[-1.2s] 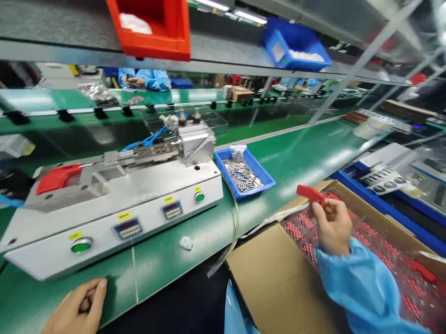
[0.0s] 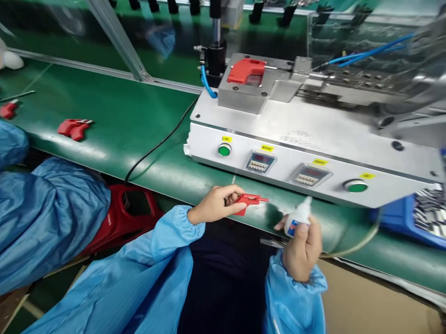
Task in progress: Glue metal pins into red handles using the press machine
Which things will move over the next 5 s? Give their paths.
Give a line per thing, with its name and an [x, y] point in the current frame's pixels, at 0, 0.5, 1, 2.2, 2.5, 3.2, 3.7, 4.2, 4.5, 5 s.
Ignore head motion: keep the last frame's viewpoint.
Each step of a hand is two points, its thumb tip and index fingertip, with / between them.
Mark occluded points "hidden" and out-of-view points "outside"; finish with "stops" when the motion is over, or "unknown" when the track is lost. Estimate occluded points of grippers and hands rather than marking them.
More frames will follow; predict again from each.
red plastic handle: [247, 201] [244, 202] [243, 201] [242, 200] [243, 201] [243, 200] [243, 200] [243, 200] [242, 200] [239, 208]
small white glue bottle: [298, 218] [300, 224] [300, 213] [295, 214] [295, 214] [296, 214] [294, 213] [298, 214] [300, 209] [287, 217]
left hand: [247, 202]/[244, 198] [246, 200]/[244, 195] [244, 197]/[244, 193] [243, 196]/[243, 192] [244, 197]/[243, 192] [244, 197]/[244, 193] [243, 197]/[243, 193] [243, 196]/[243, 193] [242, 195]/[242, 192] [240, 202]/[235, 195]
right hand: [300, 220]/[294, 210] [295, 222]/[295, 216] [311, 209]/[300, 208] [301, 203]/[293, 207] [302, 204]/[293, 208] [302, 204]/[294, 208] [299, 204]/[291, 206] [305, 206]/[295, 208] [298, 209]/[294, 202] [279, 222]/[293, 205]

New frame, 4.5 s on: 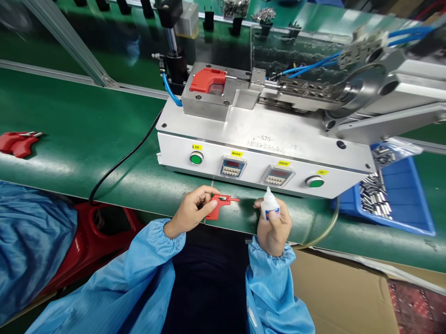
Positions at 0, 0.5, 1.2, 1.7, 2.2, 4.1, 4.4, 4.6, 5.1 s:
red plastic handle: [218, 204] [217, 212] [217, 210] [218, 210] [218, 211] [218, 210] [226, 208] stops
small white glue bottle: [270, 206] [265, 216] [269, 214] stops
metal pin: hidden hidden hidden hidden hidden hidden hidden outside [246, 74]
left hand: [218, 199]/[219, 196] [217, 206]/[213, 199] [217, 205]/[214, 197] [216, 204]/[215, 197] [217, 205]/[215, 198] [217, 204]/[217, 198] [223, 200]/[226, 197] stops
right hand: [268, 207]/[266, 200] [255, 220]/[266, 203] [360, 187]/[363, 186] [352, 190]/[350, 184] [351, 188]/[347, 183] unknown

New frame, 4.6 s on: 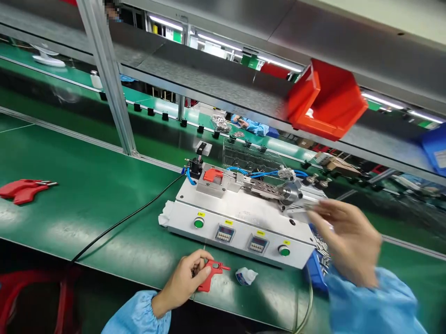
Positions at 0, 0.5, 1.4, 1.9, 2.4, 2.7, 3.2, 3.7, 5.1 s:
red plastic handle: [213, 174] [213, 174] [214, 160] [244, 208] [243, 210] [243, 211] [246, 212] [246, 210] [242, 213]
red plastic handle: [211, 273] [209, 273] [213, 256] [214, 263] [210, 177] [218, 171] [225, 172] [223, 171] [216, 176]
metal pin: [312, 201] [229, 174] hidden hidden hidden hidden hidden hidden hidden
left hand: [210, 265]/[210, 263] [208, 265]/[212, 262] [213, 261]/[215, 252] [213, 259]/[212, 251] [209, 173]/[211, 169] [214, 165]/[217, 166] [219, 168]/[219, 170] [217, 173]/[216, 175] [194, 221]/[197, 220]
right hand: [305, 212]/[313, 207] [234, 173]/[229, 177] [221, 159]/[222, 162] [248, 205]/[248, 205] [250, 210]/[246, 205] [250, 212]/[246, 206] [252, 209]/[248, 205] [253, 207]/[248, 202] [282, 251]/[282, 244]

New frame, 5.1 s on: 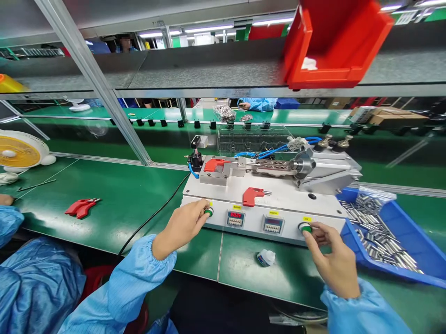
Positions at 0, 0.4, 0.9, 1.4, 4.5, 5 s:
red plastic handle: [252, 196] [261, 191] [180, 201] [125, 194] hidden hidden
left hand: [206, 211]/[208, 209] [258, 196]/[257, 189] [177, 202]/[184, 193] [133, 192]/[130, 192] unknown

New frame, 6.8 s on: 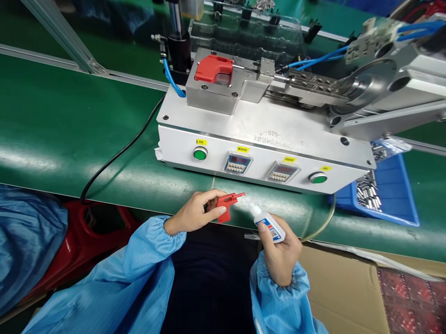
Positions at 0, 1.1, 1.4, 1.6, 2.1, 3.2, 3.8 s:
small white glue bottle: [268, 225] [267, 223] [268, 224] [267, 223] [268, 223] [273, 216] [273, 216]
right hand: [258, 217]/[256, 216] [259, 217]/[255, 216] [259, 217]/[256, 216] [258, 216]/[255, 216] [262, 217]/[257, 215] [378, 166]/[378, 178] outside/[432, 164]

